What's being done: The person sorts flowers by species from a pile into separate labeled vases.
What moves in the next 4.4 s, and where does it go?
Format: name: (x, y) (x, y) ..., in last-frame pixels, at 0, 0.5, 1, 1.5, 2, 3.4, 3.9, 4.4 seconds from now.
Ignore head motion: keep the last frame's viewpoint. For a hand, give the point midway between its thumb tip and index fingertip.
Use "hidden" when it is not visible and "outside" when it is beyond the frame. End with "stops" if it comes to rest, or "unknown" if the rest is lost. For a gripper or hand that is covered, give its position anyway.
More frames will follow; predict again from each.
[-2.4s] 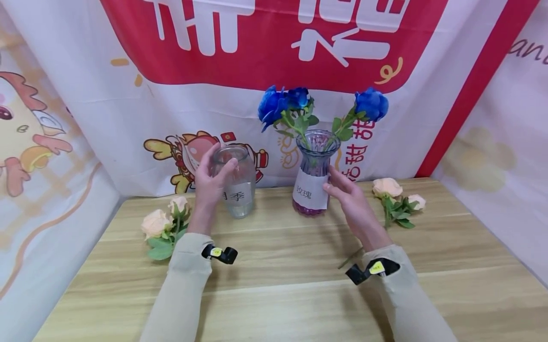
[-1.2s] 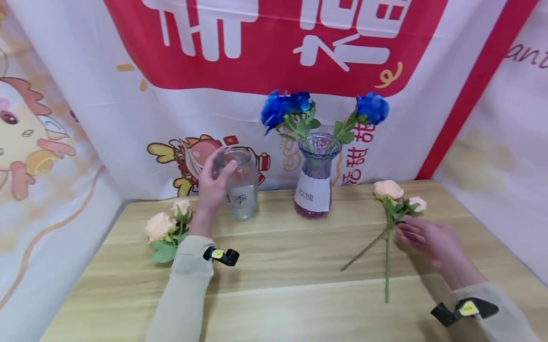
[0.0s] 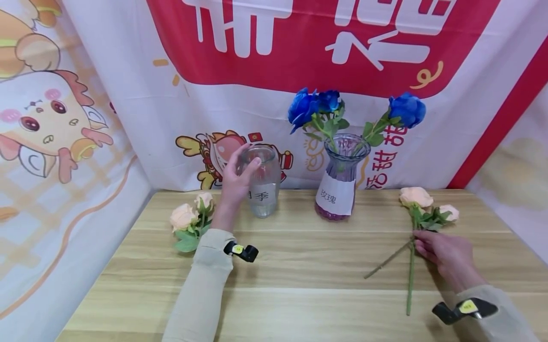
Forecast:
small peach rose: (432, 222) (439, 215) (452, 199) (450, 181) (427, 166) (363, 144) (343, 141) (329, 130)
right hand: (412, 232) (416, 224) (422, 202) (416, 179) (389, 160) (327, 143) (309, 143) (299, 138)

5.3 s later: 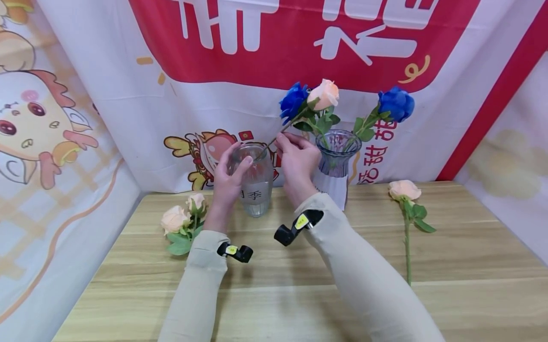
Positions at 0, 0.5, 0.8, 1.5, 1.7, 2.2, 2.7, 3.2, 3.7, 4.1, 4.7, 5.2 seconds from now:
small peach rose: (303, 114) (299, 112) (275, 126) (265, 145) stops
large peach rose: (407, 216) (407, 216) (407, 216) (407, 216) (407, 216) (407, 216) (407, 216) (407, 216) (407, 216) (407, 216) (405, 217) (395, 207)
right hand: (276, 133) (272, 131) (261, 143) (298, 172) (324, 179) (388, 185) (419, 197) (414, 221) (405, 225) (406, 227) (400, 227) (386, 210)

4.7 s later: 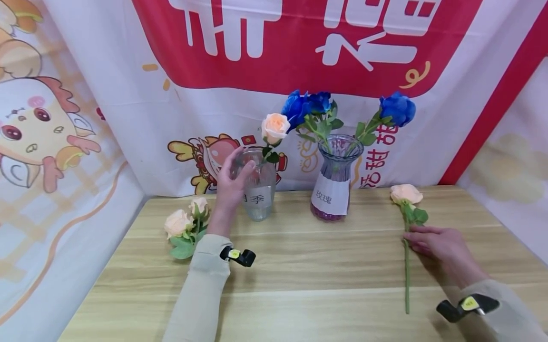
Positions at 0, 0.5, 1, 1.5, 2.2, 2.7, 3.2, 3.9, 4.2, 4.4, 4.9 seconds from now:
large peach rose: (407, 219) (397, 209) (414, 187) (435, 171) (413, 158) (391, 155) (368, 144) (328, 135) (311, 125) (299, 126) (273, 136)
right hand: (403, 231) (388, 214) (393, 193) (393, 177) (367, 161) (348, 152) (324, 141) (295, 140) (279, 141) (271, 145) (271, 157)

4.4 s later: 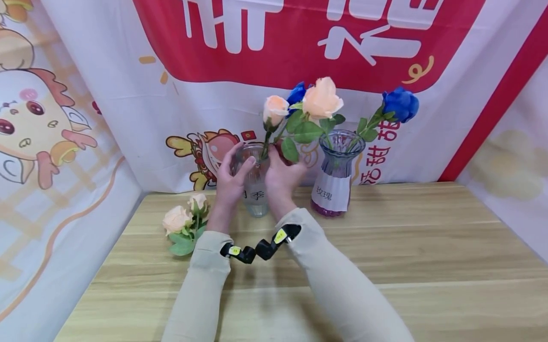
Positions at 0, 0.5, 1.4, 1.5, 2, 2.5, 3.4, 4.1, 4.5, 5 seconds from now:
large peach rose: (301, 122) (274, 132) stops
large peach rose: (186, 239) (186, 239) (186, 239) (186, 239) (186, 239) (186, 239) (186, 239) (196, 247) (196, 244) (192, 241)
left hand: (244, 150) (243, 149) (244, 150) (243, 150) (226, 146) (191, 178) (191, 244) (196, 253) (194, 250) (185, 245)
right hand: (272, 141) (271, 154) (268, 185) stops

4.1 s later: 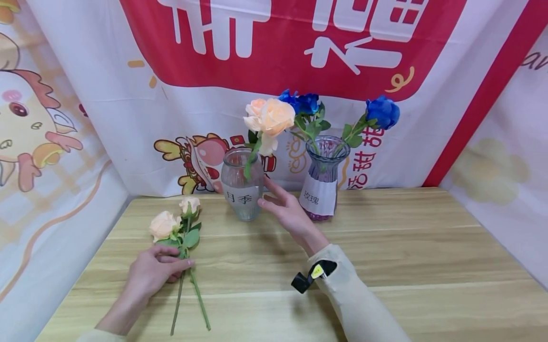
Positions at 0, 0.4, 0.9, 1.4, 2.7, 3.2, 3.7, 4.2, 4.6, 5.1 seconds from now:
large peach rose: (181, 249) (181, 247) (177, 244) (179, 227) (152, 153) (151, 143) (169, 133) (196, 129) (228, 139) (233, 139)
left hand: (183, 257) (181, 253) (172, 248) (176, 234) (169, 149) (170, 144) (188, 138) (213, 142) (225, 148) (208, 157)

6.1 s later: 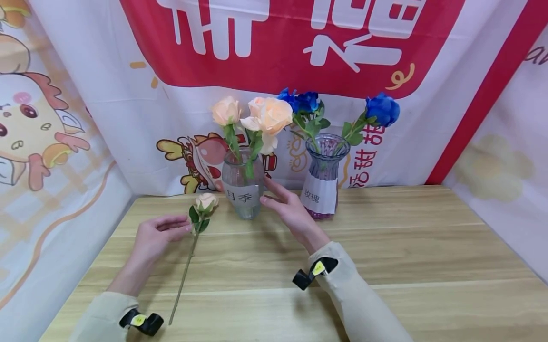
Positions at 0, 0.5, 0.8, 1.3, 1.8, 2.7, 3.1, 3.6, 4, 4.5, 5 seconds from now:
small peach rose: (198, 226) (198, 226) (198, 226) (199, 228) (197, 217) (168, 165) (152, 159) (149, 146) (141, 133) (171, 126) (191, 122)
left hand: (186, 221) (186, 243) (191, 249) (191, 251) (190, 240) (187, 184) (184, 163) (190, 150) (187, 143) (210, 145) (220, 149)

